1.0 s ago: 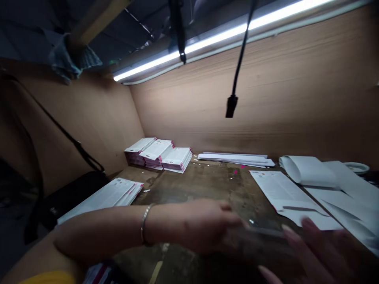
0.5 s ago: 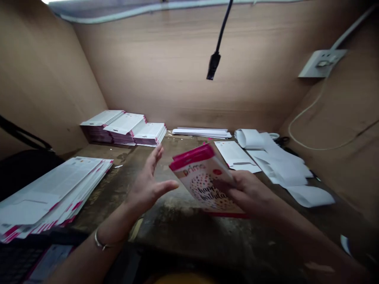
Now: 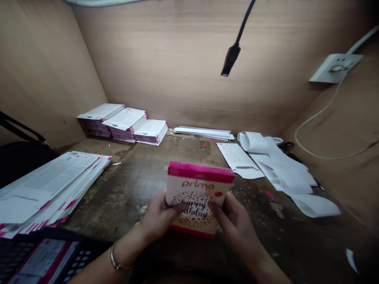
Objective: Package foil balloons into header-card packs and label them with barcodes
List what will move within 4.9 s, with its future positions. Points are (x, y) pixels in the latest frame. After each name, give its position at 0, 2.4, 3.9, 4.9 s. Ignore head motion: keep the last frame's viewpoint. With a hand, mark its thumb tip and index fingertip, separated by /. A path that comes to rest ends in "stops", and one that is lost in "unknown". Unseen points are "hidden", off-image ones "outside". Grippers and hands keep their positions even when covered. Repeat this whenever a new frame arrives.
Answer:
stack of pink-and-white balloon packs: (197, 201) (193, 198) (193, 198) (190, 205)
white paper strip: hidden (221, 137) (218, 195) (230, 209)
left hand: (187, 203)/(187, 192) (202, 137)/(201, 139) (178, 220)/(184, 213) (174, 193)/(175, 183)
right hand: (210, 202)/(207, 190) (203, 177)/(198, 172) (190, 190)/(197, 197) (198, 214)/(194, 206)

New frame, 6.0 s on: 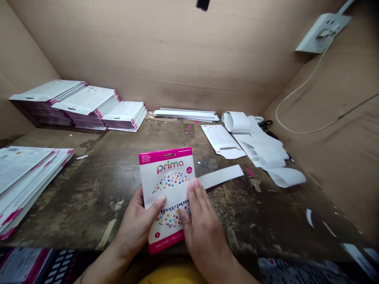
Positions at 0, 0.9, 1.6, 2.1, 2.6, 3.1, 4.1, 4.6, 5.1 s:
stack of pink-and-white balloon packs: (170, 199) (188, 189) (181, 196) (180, 197) (176, 194) stops
white paper strip: (207, 181) (187, 185) (178, 189) (176, 190) (173, 190) (174, 191) stops
white barcode label: (358, 257) (358, 257) (358, 257) (358, 257) (358, 257) (358, 257) (358, 257) (367, 268) (291, 238)
left hand: (165, 197)/(156, 179) (150, 184)/(174, 192) (159, 188)/(163, 191) (162, 191)/(164, 195) (162, 191)/(165, 191) (161, 192)/(165, 189) unknown
right hand: (184, 209)/(189, 185) (202, 183)/(196, 177) (187, 188)/(188, 184) (181, 216)/(175, 196) (163, 221)/(161, 195) (176, 240)/(171, 202) (294, 214)/(281, 212) (365, 259)/(369, 272) unknown

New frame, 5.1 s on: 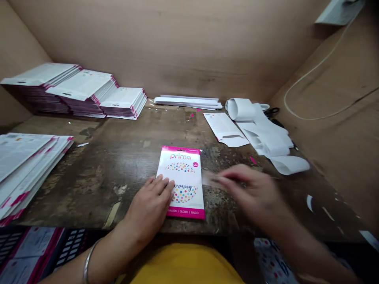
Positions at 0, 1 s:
white barcode label: (298, 225) (172, 177)

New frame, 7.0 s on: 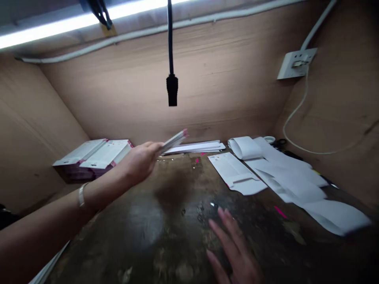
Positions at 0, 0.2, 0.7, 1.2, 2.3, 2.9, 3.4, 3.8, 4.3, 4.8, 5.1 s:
stack of pink-and-white balloon packs: (166, 145) (200, 279) (179, 269) (180, 261) (186, 262) stops
white paper strip: hidden hidden hidden hidden hidden hidden (205, 137) (221, 227) (216, 254) (219, 260) (215, 258)
left hand: (154, 158)/(164, 149) (184, 258)/(195, 262) outside/(167, 242) (173, 252)/(160, 219) (184, 152)/(182, 148) (181, 150)/(180, 149) (188, 152)/(188, 153) (190, 228)/(184, 213) (181, 257)/(180, 251) outside/(168, 279) outside/(167, 272)

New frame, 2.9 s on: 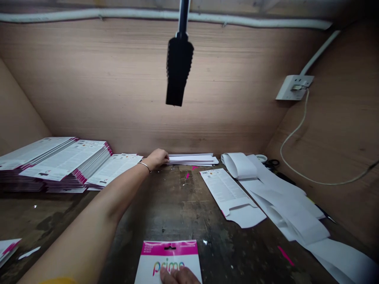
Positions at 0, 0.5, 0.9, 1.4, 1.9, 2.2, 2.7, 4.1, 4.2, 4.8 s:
stack of pink-and-white balloon packs: (169, 272) (169, 272) (169, 272) (169, 272) (169, 272) (169, 272) (169, 272) outside outside outside
white paper strip: hidden (200, 151) outside outside outside outside outside outside outside outside
left hand: (170, 161)/(169, 159) (179, 166)/(178, 166) outside/(167, 280) outside outside outside outside outside outside outside

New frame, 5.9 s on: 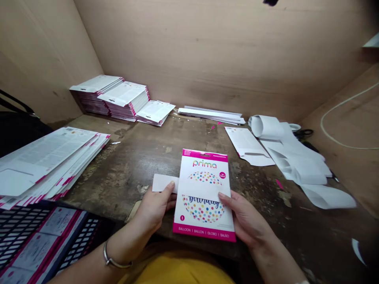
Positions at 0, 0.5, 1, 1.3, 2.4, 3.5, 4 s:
stack of pink-and-white balloon packs: (204, 194) (201, 195) (198, 195) (197, 193) (197, 194) (192, 191) (192, 191)
left hand: (175, 183)/(176, 182) (182, 183)/(186, 183) (184, 184)/(185, 179) (183, 184)/(184, 181) (186, 190)/(188, 188) unknown
right hand: (217, 194)/(210, 185) (209, 190)/(206, 185) (202, 217)/(200, 193) (187, 214)/(190, 188) (195, 223)/(196, 194) outside/(366, 250) outside

